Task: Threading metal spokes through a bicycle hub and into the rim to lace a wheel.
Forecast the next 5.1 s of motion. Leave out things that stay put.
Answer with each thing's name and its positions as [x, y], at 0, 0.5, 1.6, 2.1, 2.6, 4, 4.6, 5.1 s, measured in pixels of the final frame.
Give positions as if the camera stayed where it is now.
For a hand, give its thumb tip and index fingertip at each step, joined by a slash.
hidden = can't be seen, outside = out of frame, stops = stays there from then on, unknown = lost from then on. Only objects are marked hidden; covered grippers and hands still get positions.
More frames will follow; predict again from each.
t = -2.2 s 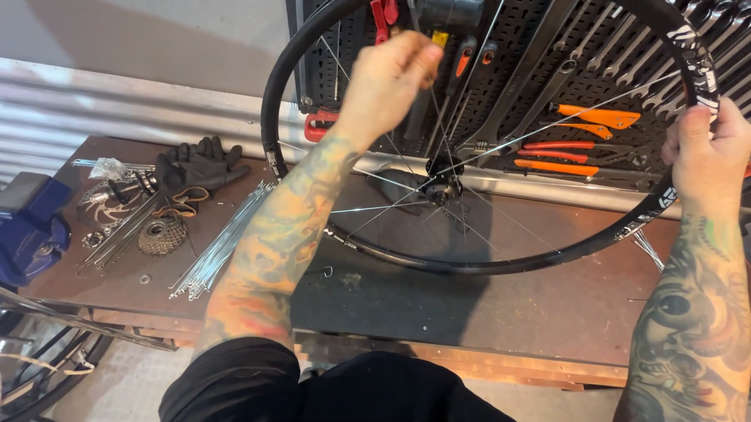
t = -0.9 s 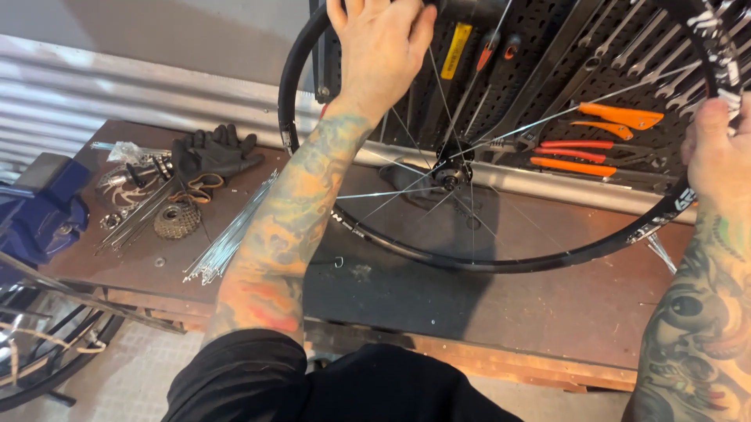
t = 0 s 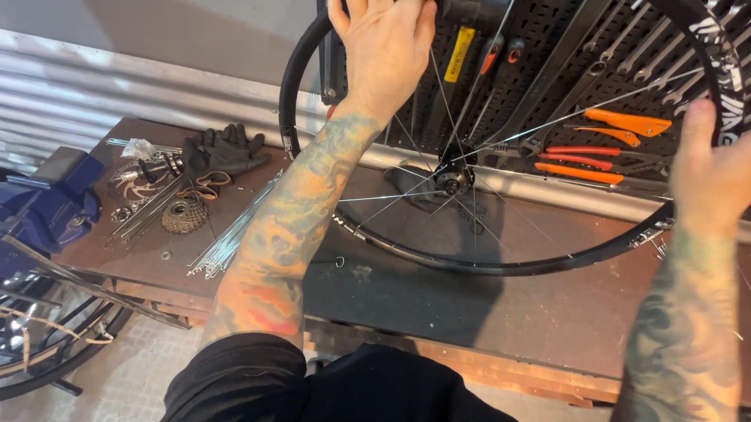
black bicycle wheel: [456, 179] [462, 182] hidden hidden hidden [508, 189] [489, 180] [482, 177]

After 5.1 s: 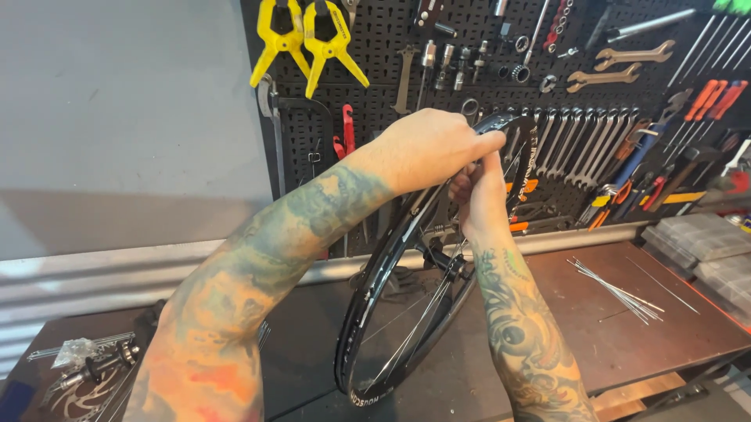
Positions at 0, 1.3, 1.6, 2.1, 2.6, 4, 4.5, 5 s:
left hand: [458, 157]/[485, 147] [416, 190]/[458, 144] [415, 192]/[458, 148] [409, 188]/[453, 152] [413, 184]/[449, 154] [82, 335]/[85, 330] [122, 348]/[121, 349] [113, 308]/[110, 308]
right hand: [486, 141]/[462, 162] [455, 164]/[450, 164] [453, 164]/[448, 163] [452, 168]/[446, 162] [466, 161]/[457, 157] unknown

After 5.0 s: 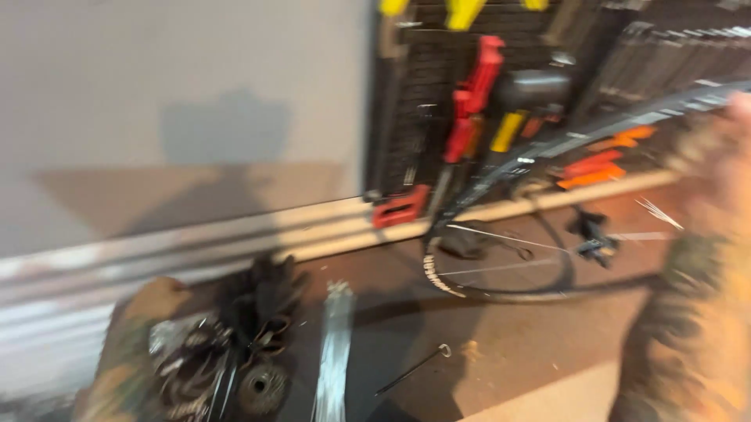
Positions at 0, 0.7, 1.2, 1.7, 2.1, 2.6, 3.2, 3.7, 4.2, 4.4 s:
black bicycle wheel: hidden [669, 245] [614, 200] [618, 194] [637, 198] [632, 213] [640, 218] [644, 221] [631, 223] [636, 222]
thin black tool with metal loop: [413, 370] [413, 370] [413, 370] [432, 357] [439, 359] [690, 120] [696, 91] [693, 97] [678, 101] [667, 101]
left hand: [196, 287]/[188, 286] [725, 148]/[713, 141] [420, 277]/[418, 286] [423, 364]/[417, 359] [431, 367]/[428, 363] [645, 150]/[639, 150] [616, 170]/[606, 165] [574, 176]/[569, 165] [567, 171]/[568, 157] [555, 166]/[555, 154]

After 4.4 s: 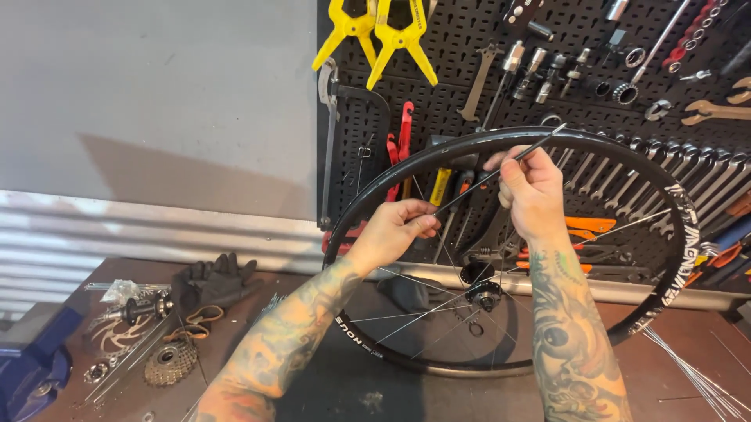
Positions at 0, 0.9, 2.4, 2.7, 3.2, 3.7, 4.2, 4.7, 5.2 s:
black bicycle wheel: [482, 284] [492, 289] [499, 294] [506, 295] [515, 296] [514, 300] [510, 301] [502, 298] [500, 296]
thin black tool with metal loop: [495, 171] [501, 185] [518, 89] [552, 99] [571, 96] [568, 100] [582, 117] [556, 107] [549, 102]
left hand: [432, 219]/[439, 210] [431, 223]/[433, 213] [485, 113]/[477, 131] [496, 121]/[504, 115] [499, 129]/[503, 119] [499, 132]/[498, 127] [505, 143]/[507, 137] [499, 142]/[504, 122] [508, 126]/[512, 120]
right hand: [508, 158]/[508, 157] [479, 167]/[492, 171] [519, 184]/[515, 167] [509, 177]/[510, 164] [506, 178]/[500, 178] [500, 185]/[491, 179] [491, 181]/[485, 178] [484, 177]/[482, 175] [485, 172]/[484, 174]

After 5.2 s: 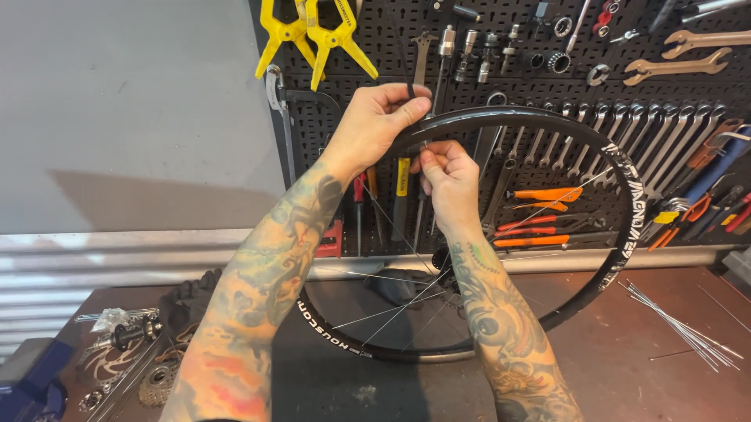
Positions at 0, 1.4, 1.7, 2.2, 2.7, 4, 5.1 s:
black bicycle wheel: [449, 267] [447, 266] [446, 268] [441, 266] [436, 260] [432, 261] [432, 266]
thin black tool with metal loop: [406, 68] [401, 61] [400, 65] [387, 64] [379, 64] [374, 79] hidden
left hand: [426, 103]/[432, 97] [423, 109]/[413, 53] [415, 106]/[404, 49] [423, 105]/[415, 63] [410, 103]/[407, 68] [399, 104]/[409, 85] [299, 107]/[312, 103]
right hand: [423, 152]/[423, 153] [424, 153]/[424, 155] [424, 153]/[425, 154] [419, 152]/[420, 154] [417, 151]/[416, 153] [414, 146]/[403, 149] [571, 113]/[572, 150]

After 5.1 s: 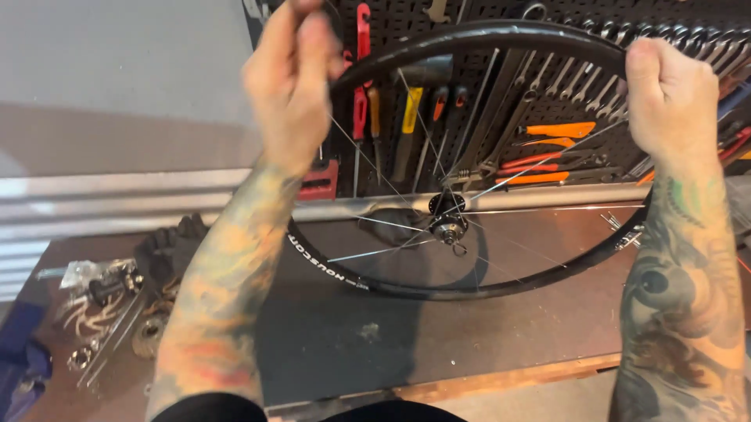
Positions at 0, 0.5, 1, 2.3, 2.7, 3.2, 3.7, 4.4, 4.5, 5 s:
black bicycle wheel: [448, 218] [459, 228] [470, 238] [440, 221] [434, 227] [441, 236] [443, 243] [435, 240] stops
thin black tool with metal loop: hidden [357, 351] outside stops
left hand: [312, 22]/[327, 15] [328, 354]/[323, 346] [294, 236]/[301, 234] [397, 236]/[425, 205] [413, 231]/[420, 210] [439, 255]/[429, 213] [446, 253]/[434, 218] [429, 214]/[418, 207] [424, 211]/[418, 208] [430, 211]/[415, 196]

